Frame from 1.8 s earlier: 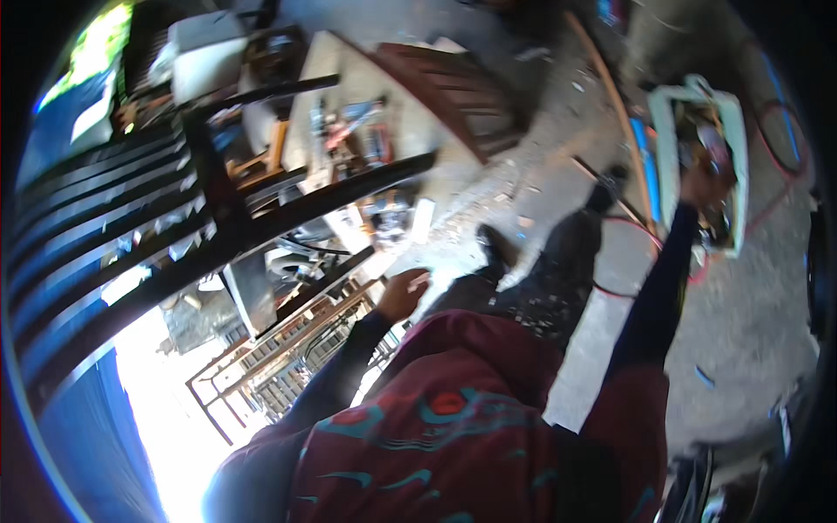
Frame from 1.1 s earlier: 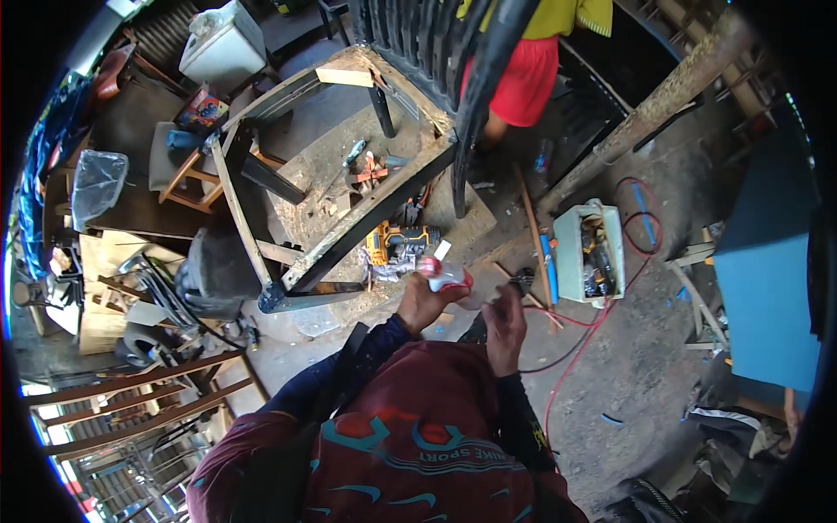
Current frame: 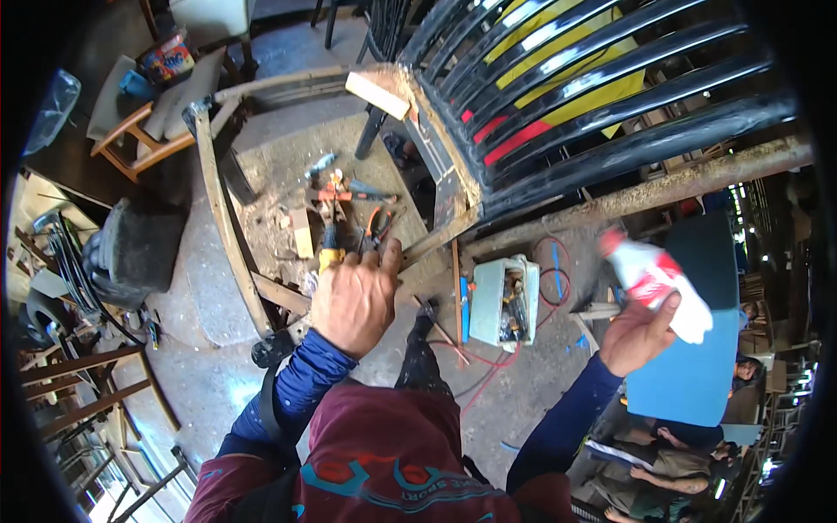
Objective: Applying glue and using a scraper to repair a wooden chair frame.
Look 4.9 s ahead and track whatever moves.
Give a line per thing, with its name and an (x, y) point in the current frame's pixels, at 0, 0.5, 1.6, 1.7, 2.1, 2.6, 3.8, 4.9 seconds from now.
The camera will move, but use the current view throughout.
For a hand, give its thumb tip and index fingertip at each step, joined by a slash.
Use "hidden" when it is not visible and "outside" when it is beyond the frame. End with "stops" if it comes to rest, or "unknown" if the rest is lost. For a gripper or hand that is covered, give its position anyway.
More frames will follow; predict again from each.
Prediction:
Coca-Cola bottle of white glue: (654, 282) (632, 254) (532, 166) (547, 168) (550, 179) (600, 165) (563, 184) (560, 186)
right hand: (651, 283)/(662, 271) (649, 260)/(649, 245) (526, 166)/(546, 154) (537, 161)/(557, 144) (542, 176)/(562, 156) (584, 157)/(608, 145) (558, 174)/(583, 165) (556, 179)/(580, 171)

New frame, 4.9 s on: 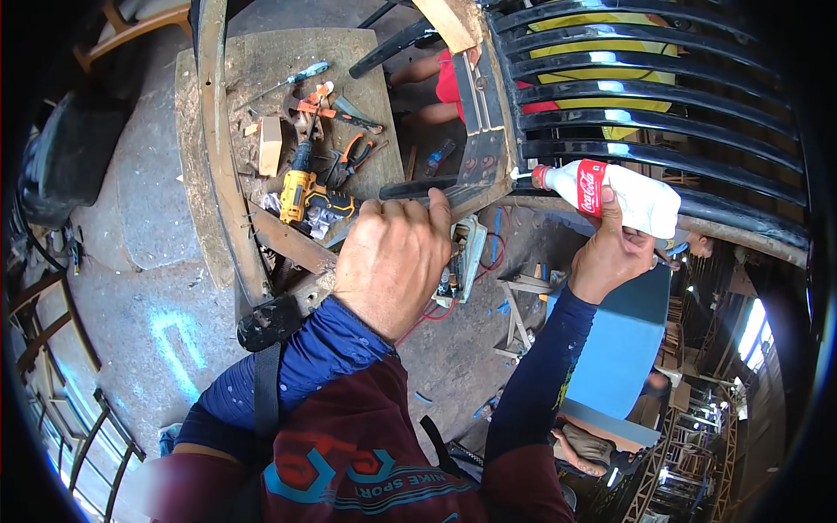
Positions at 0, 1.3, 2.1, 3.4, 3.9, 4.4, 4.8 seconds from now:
Coca-Cola bottle of white glue: (611, 195) (486, 223) (337, 287) (447, 235) (459, 235) stops
flat metal scraper: hidden hidden hidden (448, 208) (448, 208) (384, 155) (419, 226)
black slat-back wooden chair frame: (493, 98) (467, 90) (388, 48) stops
left hand: (416, 237)/(427, 193) (406, 226)/(424, 186) (379, 309)/(367, 262) (396, 233)/(403, 223) (400, 206)/(409, 184) (398, 207)/(401, 195) (422, 241)/(415, 240)
right hand: (612, 189)/(629, 190) (499, 241)/(496, 227) (362, 275)/(348, 269) (444, 243)/(447, 232) (384, 177)/(390, 179) (378, 163)/(382, 156) (419, 253)/(425, 241)

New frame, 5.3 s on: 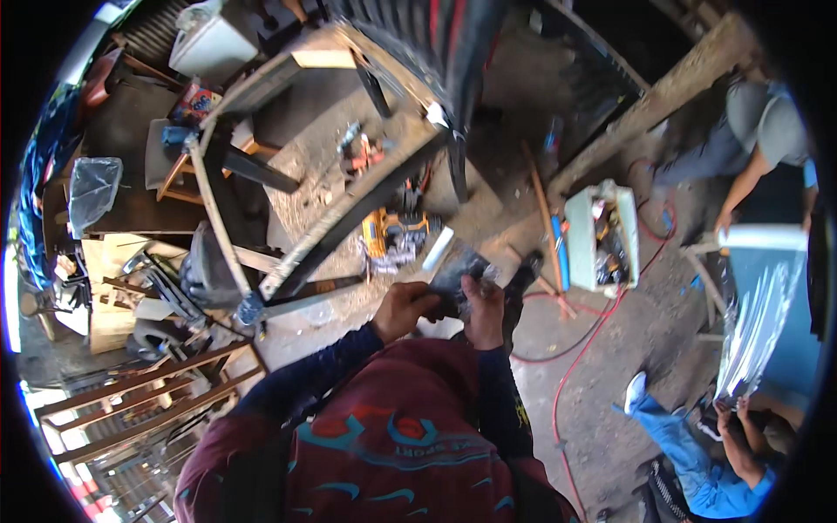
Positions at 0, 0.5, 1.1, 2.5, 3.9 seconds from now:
flat metal scraper: (463, 277) (551, 177) (510, 124) hidden (468, 159)
black slat-back wooden chair frame: (392, 81) (414, 70) (427, 58) (419, 65) (372, 68)
left hand: (436, 300)/(440, 304) (321, 228)/(302, 191) (341, 238)/(333, 213) (335, 237)/(329, 217) (329, 249)/(309, 218)
right hand: (466, 276)/(460, 277) (507, 188)/(510, 177) (443, 139)/(456, 135) (441, 125)/(449, 124) (452, 176)/(463, 144)

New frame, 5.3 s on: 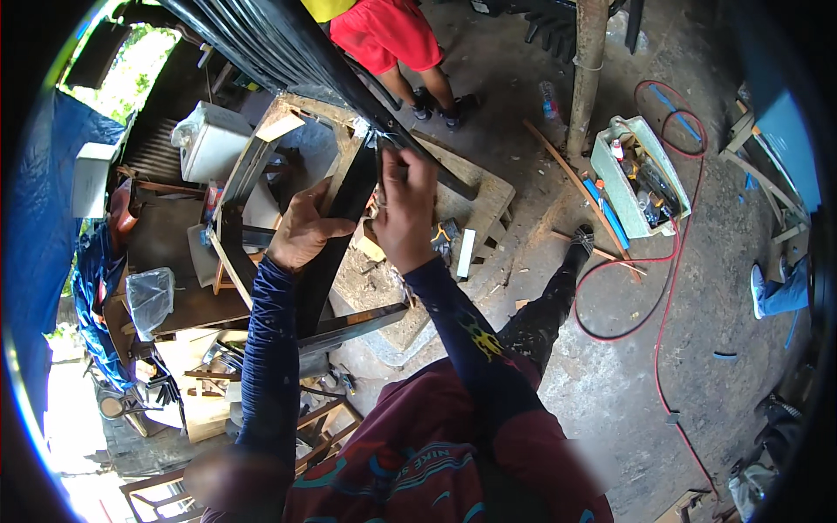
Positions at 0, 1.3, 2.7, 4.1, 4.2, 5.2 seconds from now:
flat metal scraper: (381, 167) (482, 190) (407, 167) (375, 166) (384, 178) (407, 120)
black slat-back wooden chair frame: (327, 115) (334, 160) (327, 113) (327, 114) (327, 112) (311, 120)
right hand: (385, 200)/(392, 146) (476, 193)/(486, 174) (413, 179)/(404, 158) (387, 189)/(389, 148) (401, 193)/(393, 161) (401, 117)/(388, 90)

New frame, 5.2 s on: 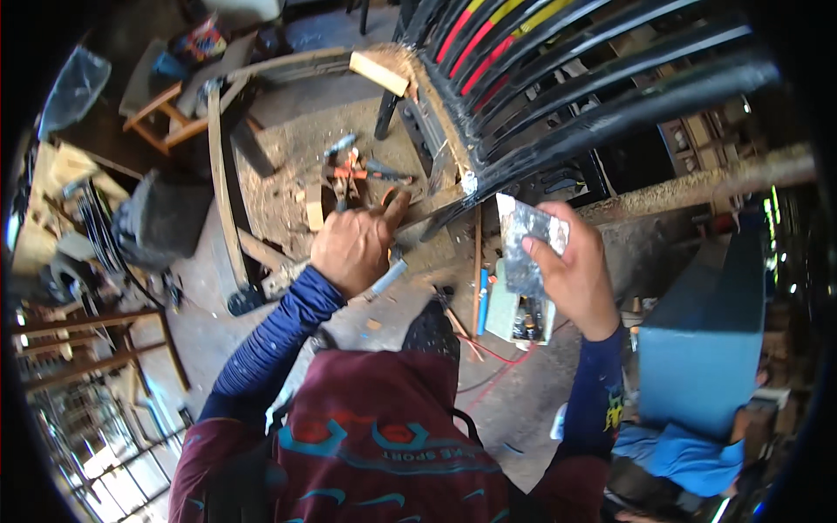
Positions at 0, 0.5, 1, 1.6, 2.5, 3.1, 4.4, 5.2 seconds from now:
flat metal scraper: (530, 245) (486, 188) (479, 219) (468, 191) (500, 217) (490, 225) hidden (489, 191)
black slat-back wooden chair frame: (438, 124) (406, 115) (402, 106) (402, 102) (396, 100) (394, 104) (412, 101) (416, 107)
left hand: (377, 238)/(402, 193) (290, 271)/(300, 225) (290, 300)/(308, 241) (291, 297)/(305, 242) (292, 295)/(302, 242) (293, 297)/(305, 243) (294, 288)/(302, 242) (294, 284)/(305, 243)
right hand: (530, 240)/(537, 214) (498, 203)/(490, 173) (479, 213)/(480, 191) (475, 199)/(473, 178) (500, 198)/(497, 177) (499, 200)/(500, 190) (469, 207)/(476, 199) (496, 205)/(494, 185)

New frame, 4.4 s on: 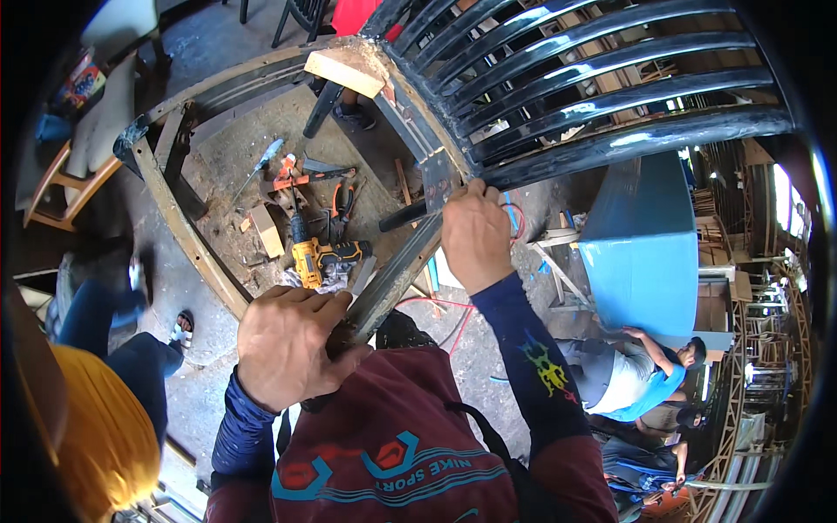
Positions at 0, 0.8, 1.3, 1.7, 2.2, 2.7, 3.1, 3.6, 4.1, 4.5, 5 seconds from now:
flat metal scraper: hidden (492, 192) (483, 191) (483, 196) (458, 219) (448, 209) (433, 242) (465, 232) (469, 223) (472, 215) (444, 220)
black slat-back wooden chair frame: (425, 118) (434, 125) (434, 130) (443, 133) (459, 139) (446, 136) (443, 136) (446, 136) (441, 136) (442, 133) (437, 127)
left hand: (357, 351)/(340, 301) (355, 348)/(345, 302) (355, 347)/(344, 305) (353, 349)/(342, 307) (397, 302)/(405, 232) (389, 273)/(392, 227) (392, 275)/(392, 234) (394, 277)/(398, 230) (390, 277)/(392, 231) (397, 280)/(399, 228) (389, 280)/(402, 225)
right hand: (474, 209)/(477, 199) (503, 204)/(494, 184) (504, 205)/(498, 187) (506, 217)/(495, 196) (434, 251)/(467, 224) (431, 229)/(462, 202) (439, 226)/(438, 216) (453, 241)/(482, 218) (450, 239)/(469, 214) (472, 219)/(478, 210) (449, 232)/(467, 210)

